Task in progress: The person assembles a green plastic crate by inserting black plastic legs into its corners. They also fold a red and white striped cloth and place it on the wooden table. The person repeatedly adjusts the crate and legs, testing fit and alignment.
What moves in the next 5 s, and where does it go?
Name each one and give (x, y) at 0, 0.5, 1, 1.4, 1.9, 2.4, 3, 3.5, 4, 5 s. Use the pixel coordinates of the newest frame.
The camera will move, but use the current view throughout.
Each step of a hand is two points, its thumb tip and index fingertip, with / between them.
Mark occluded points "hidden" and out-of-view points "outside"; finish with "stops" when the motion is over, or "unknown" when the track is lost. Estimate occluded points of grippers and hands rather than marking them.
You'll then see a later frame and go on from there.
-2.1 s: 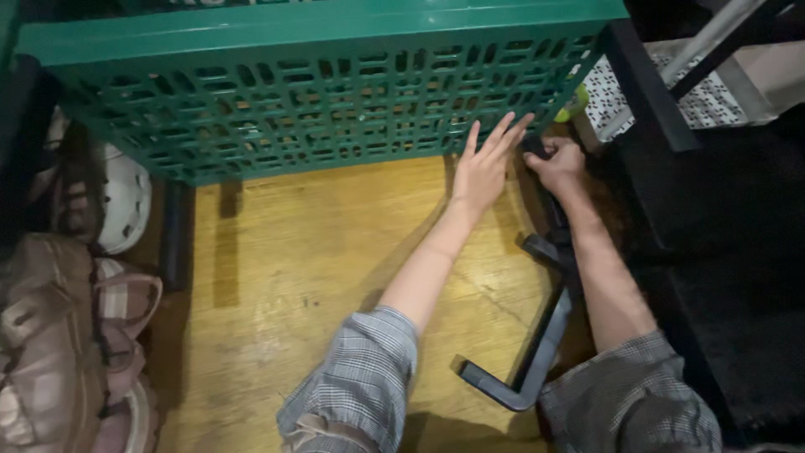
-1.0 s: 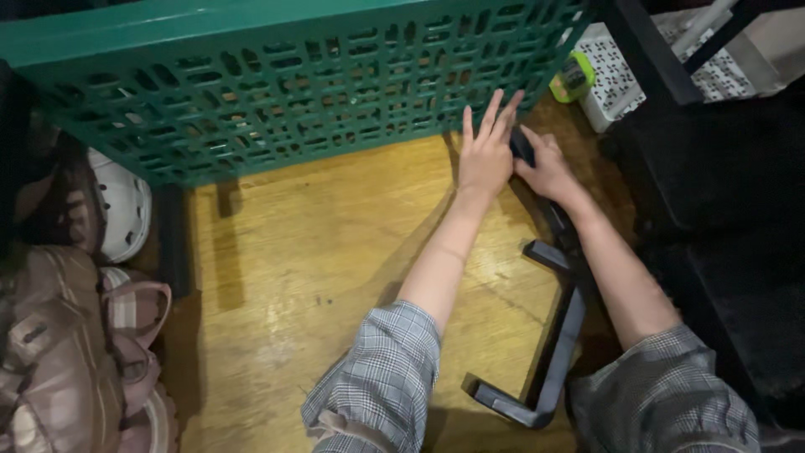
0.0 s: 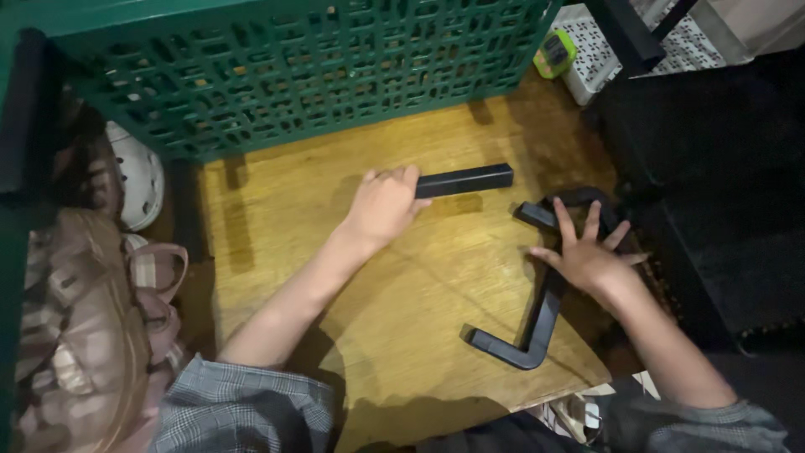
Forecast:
straight black plastic leg: (447, 184) (428, 188) (430, 189) (440, 211) (444, 212) (443, 208) (437, 207) (438, 207) (494, 153) (551, 178)
U-shaped black plastic handle: (550, 292) (505, 236) (526, 244) (520, 233) stops
U-shaped black plastic handle: (619, 233) (567, 184) (565, 182) (554, 188) stops
left hand: (426, 200)/(412, 181) (412, 209)/(396, 189) (411, 210)/(400, 184) (422, 221)/(413, 198) (423, 217)/(413, 189) (425, 216)/(414, 188) (425, 217)/(413, 194) (420, 218)/(416, 184) (414, 201)/(390, 155) (409, 201)/(399, 163)
right hand: (529, 249)/(554, 199) (494, 175)/(514, 140) (505, 181)/(530, 143) (463, 225)/(462, 195) (460, 228)/(468, 204) (462, 226)/(471, 205) (463, 221)/(461, 190) (456, 227)/(461, 199) (508, 190)/(521, 154) (531, 217)/(535, 185)

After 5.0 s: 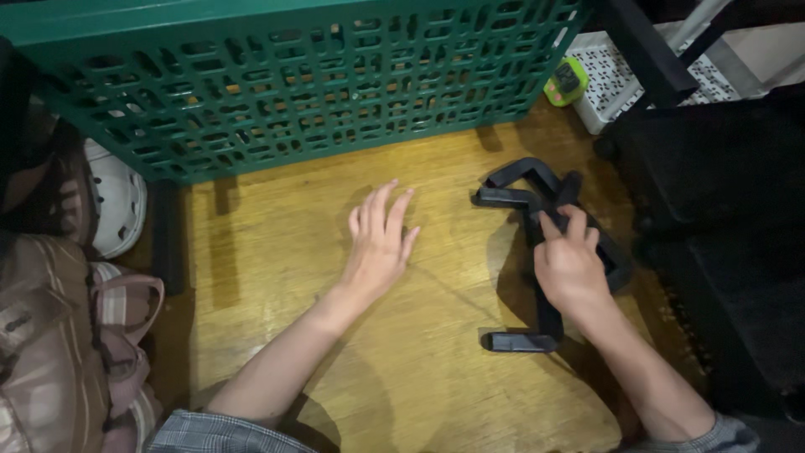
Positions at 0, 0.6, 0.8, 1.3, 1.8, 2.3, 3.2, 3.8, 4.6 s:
green perforated plastic crate rack: (317, 81) (317, 81) (317, 81) (317, 81) (359, 85) (348, 86) (351, 82) (359, 89) (351, 85)
straight black plastic leg: (562, 208) (538, 225) (529, 231) stops
straight black plastic leg: (167, 237) (167, 237) (167, 237) (161, 219) hidden hidden hidden hidden (549, 184)
left hand: (416, 230)/(407, 190) (368, 191)/(363, 166) (228, 174)/(221, 177) (183, 238)/(151, 228) (236, 211)/(194, 215) (215, 201)/(198, 208) (217, 212)/(202, 209) (231, 214)/(218, 220) (511, 218)/(511, 185)
right hand: (542, 248)/(545, 215) (508, 227)/(501, 199) (449, 246)/(438, 219) (374, 249)/(359, 231) (378, 250)/(364, 228) (336, 252)/(324, 231) (234, 225)/(209, 184) (257, 233)/(221, 191) (550, 193)/(610, 146)

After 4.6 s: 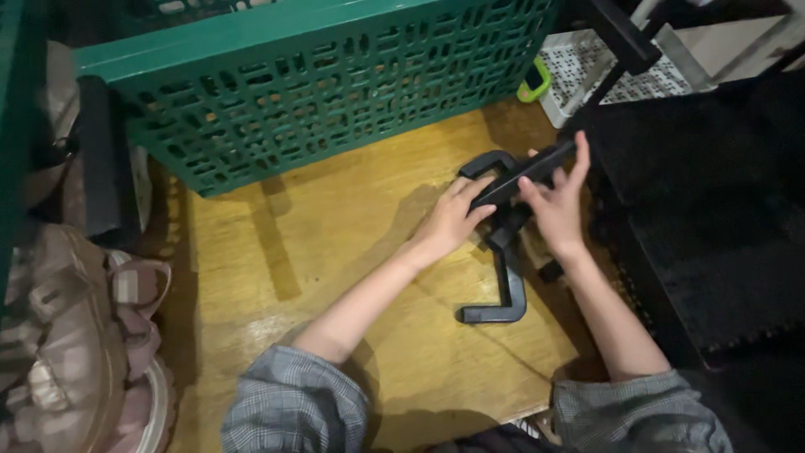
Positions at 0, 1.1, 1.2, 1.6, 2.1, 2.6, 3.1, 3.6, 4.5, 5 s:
straight black plastic leg: (516, 220) (516, 220) (516, 220) (516, 220) (522, 218) (527, 217) (527, 216) (524, 219) (539, 203) (539, 203)
straight black plastic leg: (523, 175) (506, 192) (500, 196) (504, 195) (507, 197) (520, 193) stops
U-shaped black plastic handle: (508, 258) (513, 260) (514, 260) (512, 258) (510, 256) (510, 255) (504, 239) (503, 237) (493, 227) (493, 227)
left hand: (489, 208)/(488, 177) (497, 195)/(497, 180) (496, 197)/(496, 181) (496, 196)/(497, 179) (496, 194)/(495, 183) (479, 198)/(481, 176) (458, 195)/(452, 173) (453, 192)/(448, 172) (99, 155)/(61, 133) (23, 156)/(28, 144)
right hand: (524, 183)/(578, 137) (517, 196)/(517, 164) (507, 204)/(506, 168) (508, 204)/(511, 167) (512, 197)/(510, 180) (534, 189)/(540, 163) (536, 184)/(543, 169) (535, 184)/(542, 167) (369, 205)/(351, 178) (124, 135)/(46, 26)

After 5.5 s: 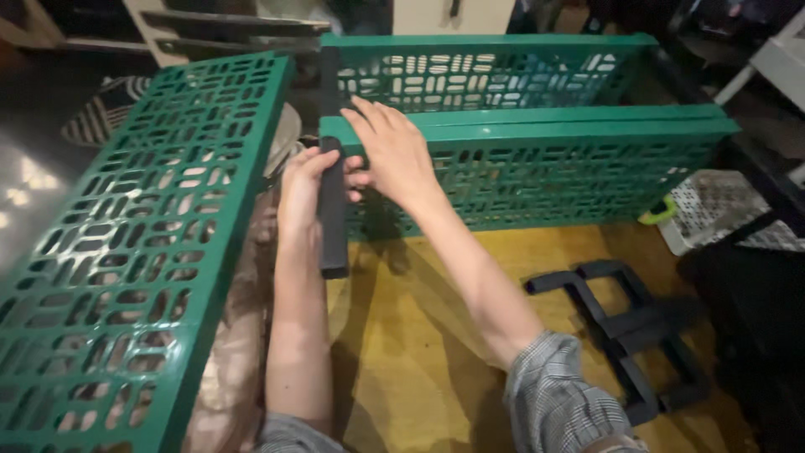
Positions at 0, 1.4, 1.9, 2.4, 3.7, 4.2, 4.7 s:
green perforated plastic crate rack: (522, 170) (504, 174) stops
straight black plastic leg: (332, 208) (459, 264) (617, 310) (658, 316) (737, 347) stops
left hand: (333, 151)/(340, 151) (471, 220)/(446, 175) (602, 361)/(591, 309) (602, 360)/(596, 317) (603, 361)/(611, 335) (603, 360)/(610, 339) (611, 362)/(623, 339)
right hand: (368, 161)/(349, 109) (513, 267)/(513, 212) (598, 326)/(650, 285) (647, 317)/(719, 286) (690, 296)/(719, 272) (680, 288)/(684, 297) (678, 286)/(700, 276)

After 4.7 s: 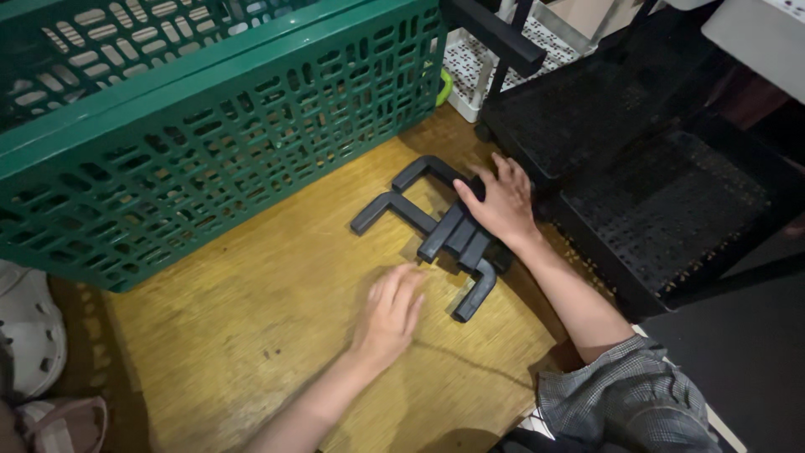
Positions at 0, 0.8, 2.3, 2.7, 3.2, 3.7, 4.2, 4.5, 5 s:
straight black plastic leg: (467, 229) (467, 229) (492, 300) (502, 320) (498, 329) stops
straight black plastic leg: (450, 221) (471, 204) (470, 274) (488, 297) (479, 312) stops
straight black plastic leg: (482, 240) (498, 234) (506, 312) (517, 335) (519, 334) (519, 334) hidden hidden hidden
U-shaped black plastic handle: (443, 235) (443, 235) (467, 277) (486, 285) (473, 301) stops
U-shaped black plastic handle: (475, 198) (475, 198) (532, 249) (554, 261) (508, 270) stops
red and white striped cloth: hidden hidden hidden hidden hidden (245, 28) (245, 28) outside (81, 164)
left hand: (422, 297)/(420, 271) (481, 265)/(475, 219) (470, 227)/(487, 209) (489, 235)/(504, 217) (339, 138)/(338, 120) (210, 110)/(171, 86) (216, 151)/(179, 115) (10, 156)/outside (122, 260)/(95, 258)
right hand: (458, 185)/(474, 165) (487, 172)/(494, 159) (480, 253)/(492, 225) (503, 269)/(515, 246) (459, 258)/(461, 207) (428, 53)/(431, 3) (311, 129)/(296, 73) (282, 197)/(249, 152) (262, 204)/(230, 151)

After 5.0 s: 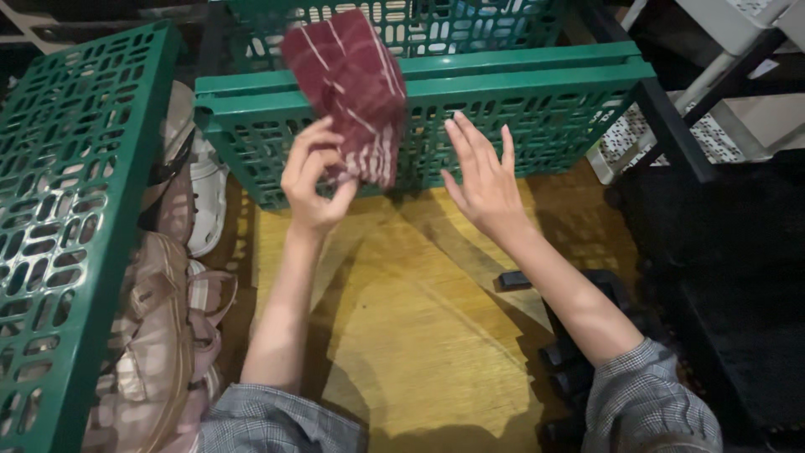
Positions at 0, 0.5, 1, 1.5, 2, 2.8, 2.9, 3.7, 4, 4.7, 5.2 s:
red and white striped cloth: (352, 98) (428, 217) (453, 214) (466, 199) (473, 199) (458, 212) (459, 212) (441, 206) (454, 221) (429, 211) (423, 280)
left hand: (346, 174)/(336, 165) (390, 230)/(399, 213) (463, 232)/(453, 166) (488, 242)/(447, 168) (457, 236)/(441, 170) (442, 230)/(434, 173) (442, 231)/(434, 175) (423, 226)/(413, 172) (435, 265)/(418, 210) (428, 269)/(359, 229) (439, 279)/(417, 240)
right hand: (444, 174)/(452, 123) (453, 201)/(448, 171) (466, 184)/(461, 146) (489, 193)/(482, 155) (499, 192)/(488, 151) (469, 211)/(450, 162) (469, 213)/(450, 166) (462, 200)/(463, 164) (447, 223)/(462, 188) (435, 220)/(445, 177) (450, 269)/(435, 246)

